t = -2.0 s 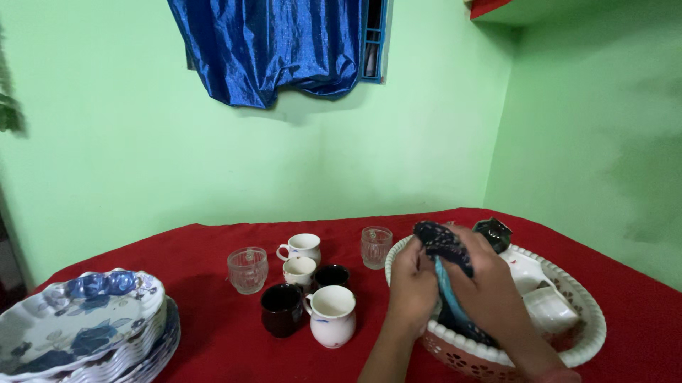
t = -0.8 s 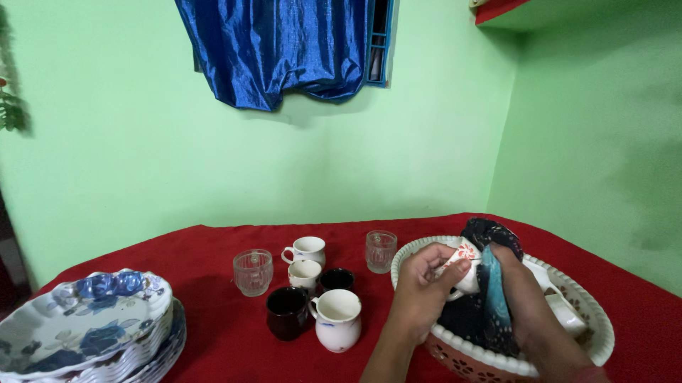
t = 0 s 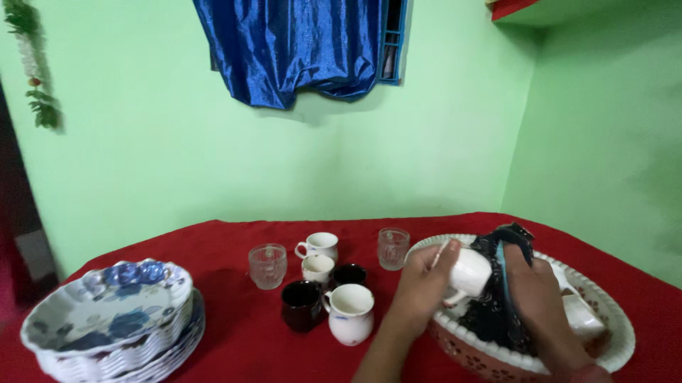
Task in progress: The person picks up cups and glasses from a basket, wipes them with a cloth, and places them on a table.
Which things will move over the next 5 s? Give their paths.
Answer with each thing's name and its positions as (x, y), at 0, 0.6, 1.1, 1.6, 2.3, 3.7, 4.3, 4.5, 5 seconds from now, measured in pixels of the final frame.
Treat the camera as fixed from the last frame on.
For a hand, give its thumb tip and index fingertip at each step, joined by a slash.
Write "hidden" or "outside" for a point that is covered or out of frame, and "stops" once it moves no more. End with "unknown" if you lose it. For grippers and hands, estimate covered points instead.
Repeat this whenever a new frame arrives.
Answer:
dark patterned cloth with teal patch: (499, 287) (481, 282) (478, 282) (474, 284) (510, 304) (494, 284) (483, 296) (486, 299) (478, 300)
white mug with red flower: (465, 271) (388, 317) (382, 356) (370, 343) stops
white mug with red and black flowers: hidden hidden hidden hidden (478, 269) (462, 244) (452, 245) (455, 245) (449, 247)
left hand: (455, 242)/(469, 261) (394, 331)/(375, 330) (396, 378)/(371, 357) (454, 278)/(432, 284) (495, 304)/(473, 252) (460, 233)/(462, 237) (454, 239)/(451, 228) (458, 240)/(449, 219) (447, 227)/(459, 247)
right hand: (510, 243)/(499, 271) (481, 246)/(485, 266) (477, 254)/(478, 271) (466, 259)/(474, 254) (500, 279)/(497, 259) (495, 254)/(507, 233) (453, 271)/(454, 255) (475, 261)/(468, 252) (459, 285)/(450, 259)

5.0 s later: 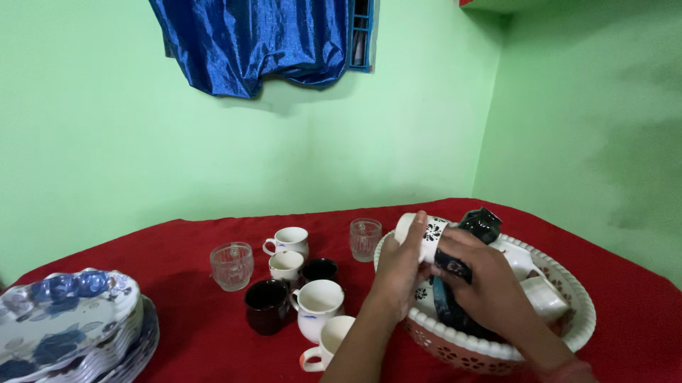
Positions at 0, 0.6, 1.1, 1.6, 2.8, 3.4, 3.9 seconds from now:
dark patterned cloth with teal patch: (453, 289) (465, 291) (458, 292) (462, 295) (473, 276) (443, 278) (468, 281)
white mug with red and black flowers: (423, 236) (445, 231) (436, 234) (436, 235) (438, 252) (432, 270) (445, 254)
left hand: (421, 215)/(433, 235) (435, 221)/(413, 219) (436, 217)/(434, 230) (426, 216)/(435, 225) (455, 252)/(432, 240) (410, 223)/(433, 244) (420, 233)/(436, 233)
right hand: (434, 274)/(425, 248) (461, 255)/(454, 237) (456, 262)/(446, 249) (459, 267)/(450, 245) (507, 245)/(483, 240) (447, 245)/(428, 228) (482, 242)/(457, 249)

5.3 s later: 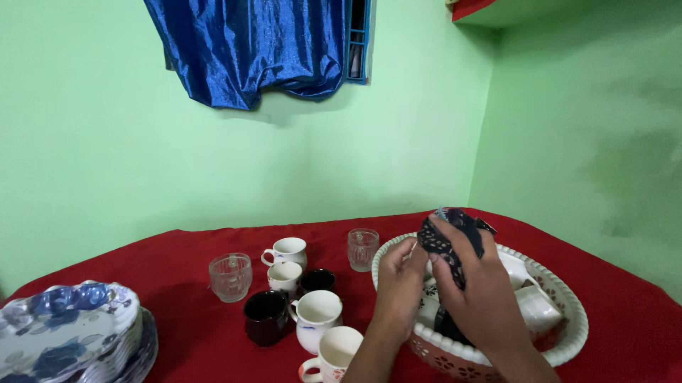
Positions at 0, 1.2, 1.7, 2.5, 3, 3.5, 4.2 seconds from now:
dark patterned cloth with teal patch: (450, 253) (461, 261) (464, 285) (455, 290) (463, 293) (485, 284) (462, 305)
white mug with red and black flowers: (428, 261) (437, 261) (441, 245) (408, 240) (415, 244) (437, 259) (430, 262)
left hand: (424, 244)/(438, 247) (433, 236)/(451, 262) (439, 244)/(432, 245) (397, 221)/(423, 236) (420, 226)/(428, 243) (462, 263)/(412, 237) (437, 279)/(432, 224)
right hand: (434, 255)/(437, 217) (449, 247)/(456, 215) (470, 237)/(458, 232) (442, 263)/(440, 238) (462, 260)/(457, 247) (517, 250)/(508, 238) (452, 279)/(439, 274)

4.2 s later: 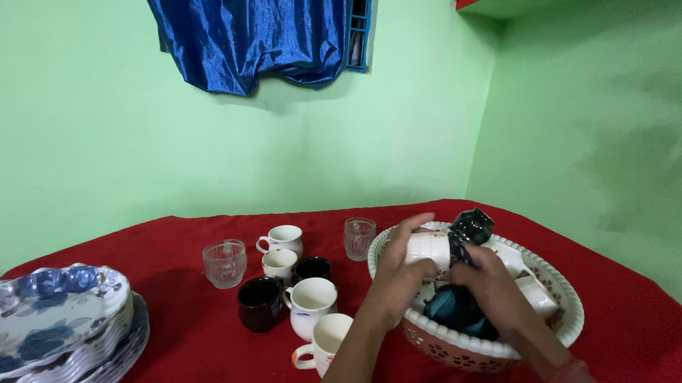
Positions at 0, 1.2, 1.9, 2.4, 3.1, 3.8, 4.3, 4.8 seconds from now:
dark patterned cloth with teal patch: (458, 298) (456, 288) (464, 293) (456, 292) (449, 294) (465, 288) (464, 295) (447, 285)
white mug with red and black flowers: (428, 254) (429, 243) (437, 243) (423, 240) (422, 245) (438, 237) (435, 238) (387, 225)
left hand: (435, 271)/(431, 217) (415, 227)/(421, 224) (432, 237)/(431, 211) (446, 232)/(420, 223) (428, 233)/(416, 220) (440, 238)/(416, 226) (457, 252)/(406, 225) (405, 238)/(349, 206)
right hand: (449, 272)/(436, 267) (450, 264)/(452, 239) (464, 253)/(452, 256) (449, 264)/(443, 251) (444, 261)/(440, 253) (461, 252)/(453, 242) (464, 253)/(461, 253) (461, 257)/(454, 266)

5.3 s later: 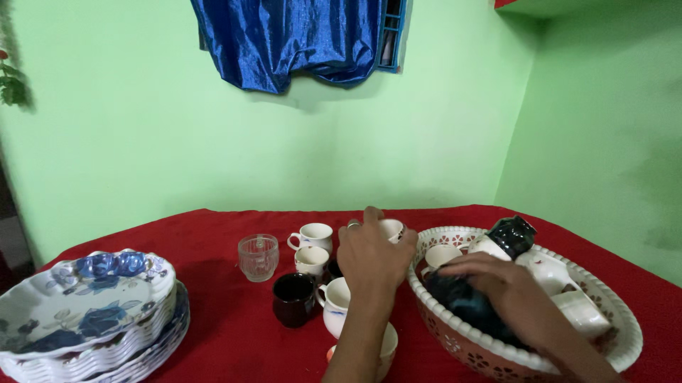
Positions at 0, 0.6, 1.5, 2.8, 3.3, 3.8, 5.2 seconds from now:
dark patterned cloth with teal patch: (467, 300) (498, 298) (528, 304) (523, 306) (515, 304) (519, 307) (509, 267)
white mug with red and black flowers: (388, 234) (400, 260) hidden (402, 291) stops
small white cup with red heart: (442, 259) (442, 259) (442, 259) hidden hidden hidden (489, 251)
perforated plastic basket with white rim: (524, 306) (534, 303) (543, 308) stops
left hand: (409, 233)/(379, 220) (418, 256)/(388, 251) (409, 289)/(406, 270) (490, 292)/(474, 288) (492, 307)/(468, 292) (484, 292)/(468, 284) (495, 247)/(506, 251)
right hand: (472, 277)/(447, 272) (487, 325)/(454, 286) (499, 297)/(497, 280) (518, 301)/(488, 267) (514, 303)/(484, 275) (509, 308)/(484, 274) (502, 264)/(495, 220)

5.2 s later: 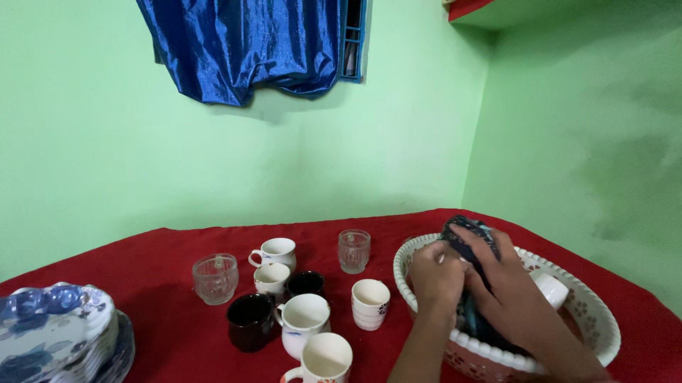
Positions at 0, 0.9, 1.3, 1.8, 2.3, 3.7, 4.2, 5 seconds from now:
dark patterned cloth with teal patch: (471, 271) (490, 279) (483, 277) (483, 267) (469, 263) (477, 303) (474, 302) (461, 290)
small white cup with red heart: (448, 259) (472, 258) (465, 259) (461, 251) hidden (442, 261) (451, 258) (439, 238)
left hand: (458, 252)/(469, 255) (480, 263)/(481, 265) (472, 250)/(475, 254) (441, 239)/(455, 244) (457, 239)/(466, 236) (449, 244)/(450, 238) (463, 249)/(460, 240) (443, 221)/(452, 242)
right hand: (465, 269)/(455, 226) (461, 284)/(479, 227) (451, 286)/(478, 226) (453, 266)/(480, 211) (474, 275)/(462, 246) (462, 296)/(463, 263) (463, 289)/(456, 266) (453, 275)/(449, 256)

